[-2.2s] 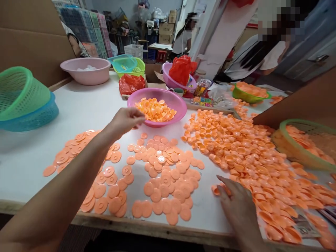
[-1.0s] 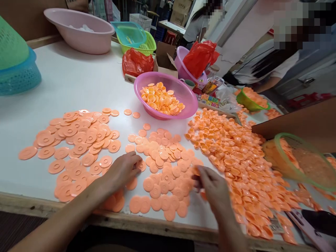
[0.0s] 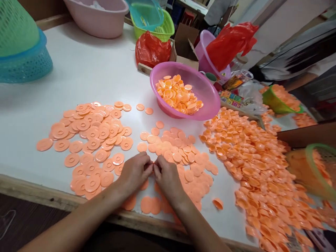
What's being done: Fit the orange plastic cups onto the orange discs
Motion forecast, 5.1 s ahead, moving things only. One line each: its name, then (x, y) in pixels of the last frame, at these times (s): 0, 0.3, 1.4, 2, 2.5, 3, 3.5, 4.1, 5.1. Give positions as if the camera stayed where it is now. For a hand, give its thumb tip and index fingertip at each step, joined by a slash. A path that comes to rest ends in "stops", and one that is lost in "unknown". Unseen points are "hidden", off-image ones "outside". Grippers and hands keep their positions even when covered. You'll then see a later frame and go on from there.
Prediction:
orange plastic cup: (153, 166) (153, 167) (169, 155) (187, 131) hidden hidden hidden hidden hidden
orange plastic disc: hidden hidden (181, 162) (210, 140) hidden hidden hidden hidden hidden
orange plastic cup: (217, 204) (217, 204) (213, 200) (217, 202) (216, 201) (164, 172) (149, 167) (149, 164) hidden
orange plastic disc: hidden hidden hidden hidden (132, 154) (139, 163) (148, 168) hidden hidden
left hand: (151, 164)/(149, 169) (151, 165)/(151, 169) (170, 155)/(168, 154) (182, 127)/(186, 129) (132, 157)/(133, 158) (140, 162)/(142, 156) (144, 168)/(143, 174) (148, 165)/(146, 170) unknown
right hand: (157, 164)/(156, 169) (156, 167)/(155, 169) (222, 205)/(217, 197) (225, 204)/(220, 198) (226, 203)/(222, 199) (170, 174)/(166, 176) (156, 167)/(153, 170) (153, 165)/(151, 170) (255, 199)/(247, 192)

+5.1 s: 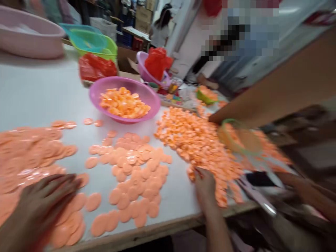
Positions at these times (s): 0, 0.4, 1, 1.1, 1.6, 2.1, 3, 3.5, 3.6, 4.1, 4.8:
orange plastic cup: (192, 174) (196, 180) (99, 179) (98, 179) (98, 176) (101, 182) (114, 98) hidden hidden hidden hidden
orange plastic cup: hidden hidden hidden hidden hidden hidden hidden (179, 150) (179, 151) (155, 162) (105, 178)
orange plastic disc: hidden hidden hidden hidden hidden hidden hidden (61, 170) (73, 167) (98, 179) (99, 180)
right hand: (198, 171)/(196, 168) (195, 178)/(195, 175) (107, 177)/(102, 181) (107, 177)/(103, 181) (104, 176)/(103, 182) (105, 180)/(103, 183) (160, 176)/(158, 172) (180, 149)/(181, 149) (180, 151)/(181, 150) (152, 166)/(156, 159) (106, 181)/(101, 182)

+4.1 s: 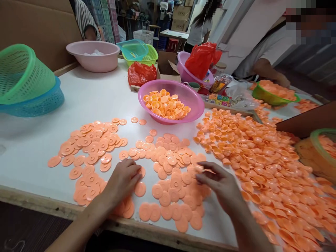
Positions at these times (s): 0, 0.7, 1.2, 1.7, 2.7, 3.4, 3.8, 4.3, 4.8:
orange plastic cup: (199, 169) (146, 172) (142, 169) (167, 102) hidden hidden hidden hidden hidden
orange plastic cup: hidden hidden hidden hidden (212, 167) (142, 170) (142, 168) hidden hidden
orange plastic disc: hidden hidden hidden hidden (141, 180) (141, 173) hidden hidden hidden
left hand: (139, 171)/(141, 174) (140, 173)/(142, 177) (141, 170)/(139, 177) (129, 154)/(132, 152) (137, 175)/(138, 179) (139, 172)/(142, 175) (141, 171)/(140, 175) (118, 155)/(121, 152) (138, 168)/(140, 166)
right hand: (196, 173)/(198, 166) (146, 175)/(143, 175) (146, 173)/(141, 178) (164, 107)/(169, 98) (211, 163)/(210, 162) (148, 170)/(145, 173) (145, 169)/(144, 174) (179, 105)/(183, 105) (249, 173)/(249, 177)

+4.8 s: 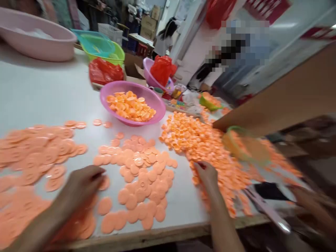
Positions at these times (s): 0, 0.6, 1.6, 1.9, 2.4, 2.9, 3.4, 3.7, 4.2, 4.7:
orange plastic cup: (193, 165) (191, 162) (107, 188) (104, 185) (103, 185) hidden hidden hidden hidden hidden
orange plastic disc: (104, 183) (104, 183) (106, 191) (104, 188) hidden hidden hidden hidden hidden hidden
orange plastic cup: hidden hidden hidden hidden hidden hidden (122, 169) (101, 179) (101, 174) hidden
left hand: (100, 177)/(102, 174) (90, 175)/(93, 171) (101, 189)/(100, 195) (100, 189)/(103, 192) (105, 185)/(97, 196) (98, 181)/(101, 179) (97, 183)/(101, 178) (99, 182)/(100, 180) (99, 177)/(103, 178) (72, 207)/(77, 202)
right hand: (196, 161)/(197, 165) (193, 161)/(193, 160) (115, 185)/(110, 188) (113, 185)/(110, 190) (108, 189)/(104, 193) (162, 125)/(160, 126) (126, 164)/(126, 166) (109, 177)/(105, 181) (107, 176)/(105, 180) (140, 105)/(143, 104)

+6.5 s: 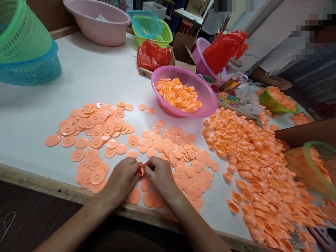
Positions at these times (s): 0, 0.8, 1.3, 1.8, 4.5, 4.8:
orange plastic cup: hidden hidden hidden hidden (237, 209) (195, 175)
left hand: (140, 169)/(141, 174) (143, 165)/(139, 170) (124, 179)/(128, 177) unknown
right hand: (148, 167)/(145, 171) (144, 169)/(144, 173) (224, 132)/(222, 127) (238, 178)/(235, 179) (237, 203)/(237, 206) (195, 175)/(194, 179)

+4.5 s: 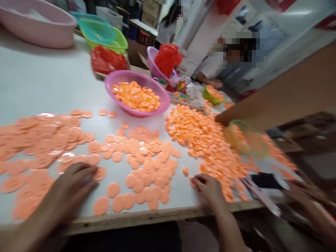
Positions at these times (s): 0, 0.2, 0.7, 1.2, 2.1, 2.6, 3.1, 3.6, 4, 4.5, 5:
orange plastic cup: (194, 182) (155, 165) (98, 173) (98, 171) hidden hidden hidden hidden hidden hidden hidden
orange plastic cup: (185, 172) (185, 172) (185, 172) (185, 172) (185, 172) (182, 166) (162, 157) (105, 171) (106, 168) (115, 143) hidden
orange plastic disc: hidden hidden hidden hidden (102, 166) (101, 169) (100, 172) (100, 173) hidden hidden hidden
left hand: (96, 179)/(98, 170) (96, 176)/(99, 169) (95, 174)/(100, 168) (94, 170)/(95, 174) (95, 169)/(100, 162) unknown
right hand: (192, 177)/(194, 180) (155, 164)/(156, 168) (105, 170)/(103, 174) (102, 171)/(101, 177) (168, 108)/(168, 104) (185, 166)/(184, 161) (161, 158)/(161, 152) (105, 168)/(105, 171) (104, 168)/(105, 171) (112, 139)/(115, 142) (198, 151)/(203, 147)

